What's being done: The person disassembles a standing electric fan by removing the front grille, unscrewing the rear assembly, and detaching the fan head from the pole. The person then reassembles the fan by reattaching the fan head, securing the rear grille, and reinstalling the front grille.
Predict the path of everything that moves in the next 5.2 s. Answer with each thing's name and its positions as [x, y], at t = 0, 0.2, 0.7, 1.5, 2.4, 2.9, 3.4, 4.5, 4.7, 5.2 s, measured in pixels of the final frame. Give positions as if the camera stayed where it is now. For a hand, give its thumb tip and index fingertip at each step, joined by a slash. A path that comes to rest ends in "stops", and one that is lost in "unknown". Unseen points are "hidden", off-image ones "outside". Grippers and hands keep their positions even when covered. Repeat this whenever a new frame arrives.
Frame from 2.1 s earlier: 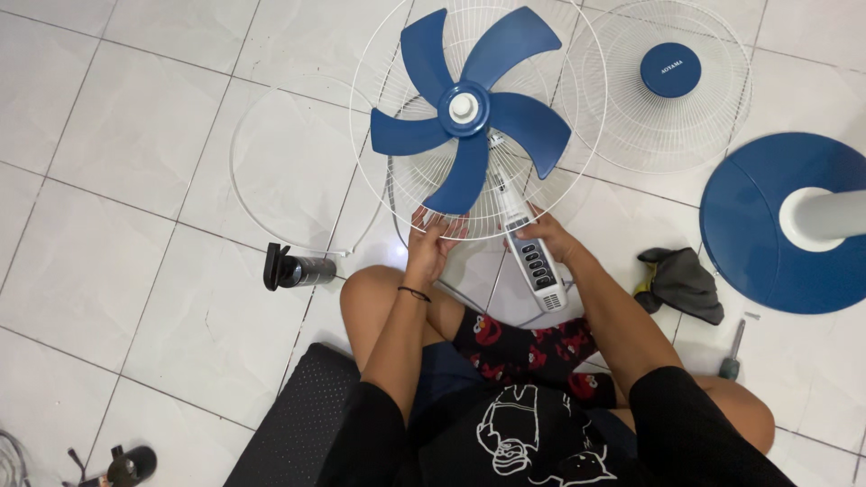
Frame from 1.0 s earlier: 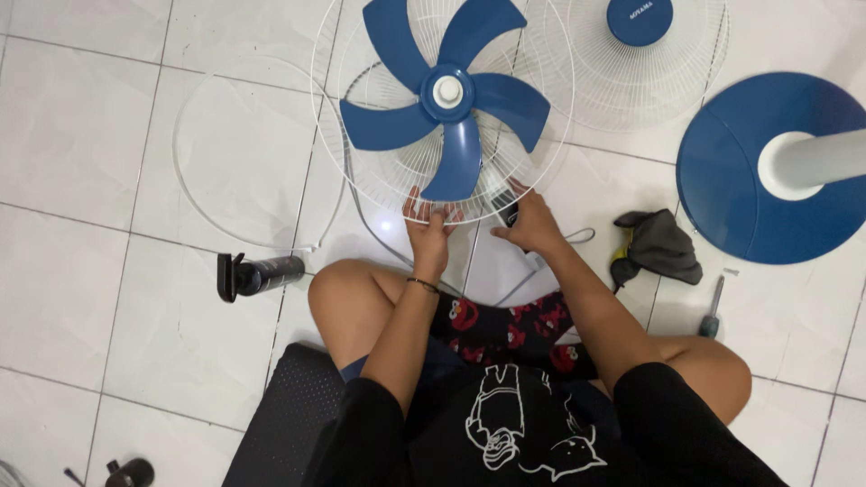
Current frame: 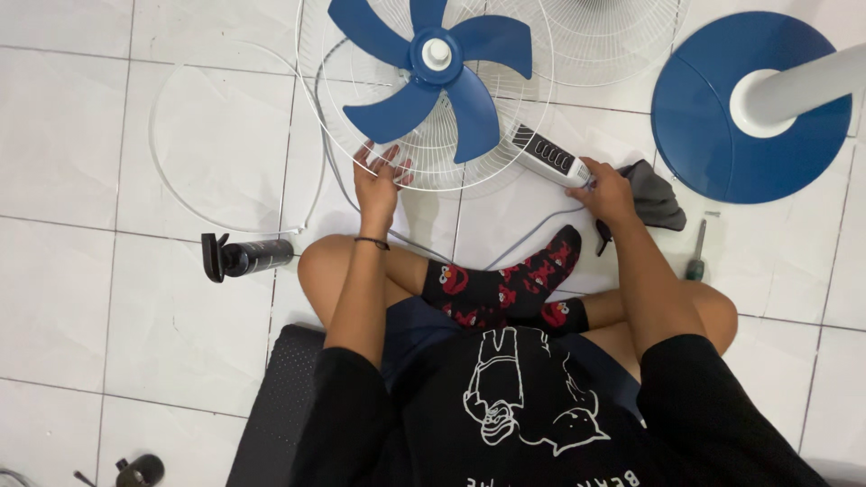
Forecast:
fan head with blue blades, white rear grille and control panel: [437, 78] [439, 98] [446, 103] [446, 104] [451, 100] [451, 97] [454, 104] [449, 126] stops
white blade cap nut: [437, 53] [440, 74] [444, 81] [445, 81] [449, 77] [447, 81] [447, 81] [444, 106] stops
left hand: [389, 168]/[371, 143] [399, 185]/[380, 163] [403, 188]/[384, 168] [397, 184]/[349, 167] [385, 178]/[353, 158] [442, 135]/[401, 102] [447, 136]/[430, 134] [435, 132]/[443, 141] [426, 137]/[434, 138] [428, 137]/[436, 139]
right hand: [568, 196]/[581, 160] [576, 198]/[587, 164] [576, 189]/[594, 159] [565, 178]/[580, 154] [544, 166]/[560, 141] [540, 164]/[555, 140] [506, 123]/[513, 102] [435, 119]/[453, 96] [435, 119]/[454, 96] [445, 124]/[445, 99]

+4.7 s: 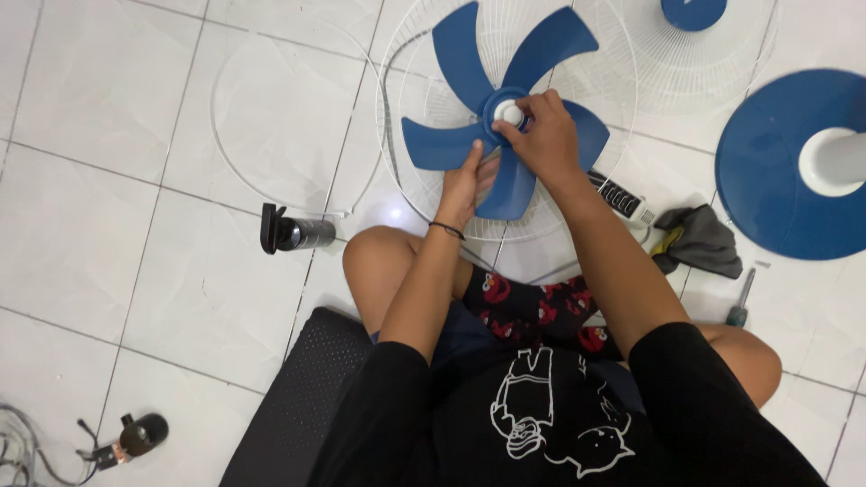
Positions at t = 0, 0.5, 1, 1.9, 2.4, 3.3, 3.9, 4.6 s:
right hand: [495, 127]/[518, 107] [504, 133]/[510, 108] [491, 130]/[520, 113] [509, 132]/[509, 105] [496, 133]/[520, 112] [507, 136]/[535, 118] [501, 135]/[520, 121] [499, 140]/[528, 124]

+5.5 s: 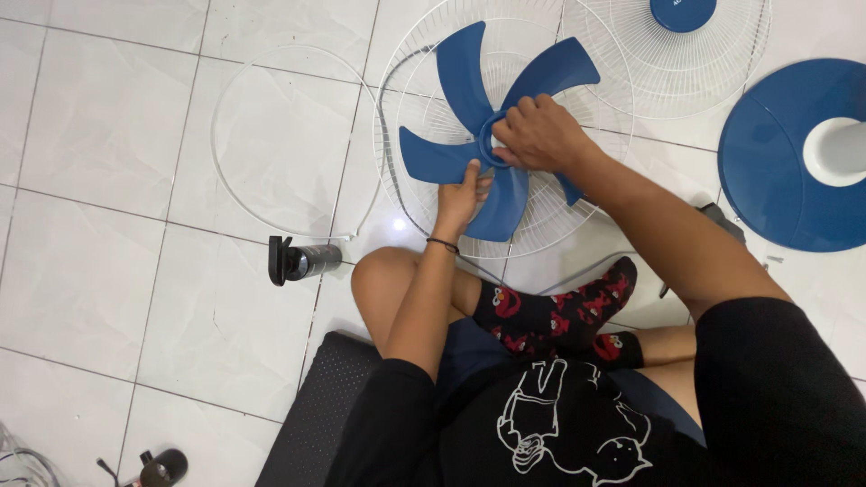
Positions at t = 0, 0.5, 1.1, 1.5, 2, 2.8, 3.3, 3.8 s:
right hand: [497, 152]/[518, 133] [491, 131]/[524, 135] [499, 153]/[526, 133] [491, 143]/[524, 139] [523, 145]/[495, 142] [494, 147]/[505, 121] [509, 149]/[495, 134] [502, 152]/[500, 127]

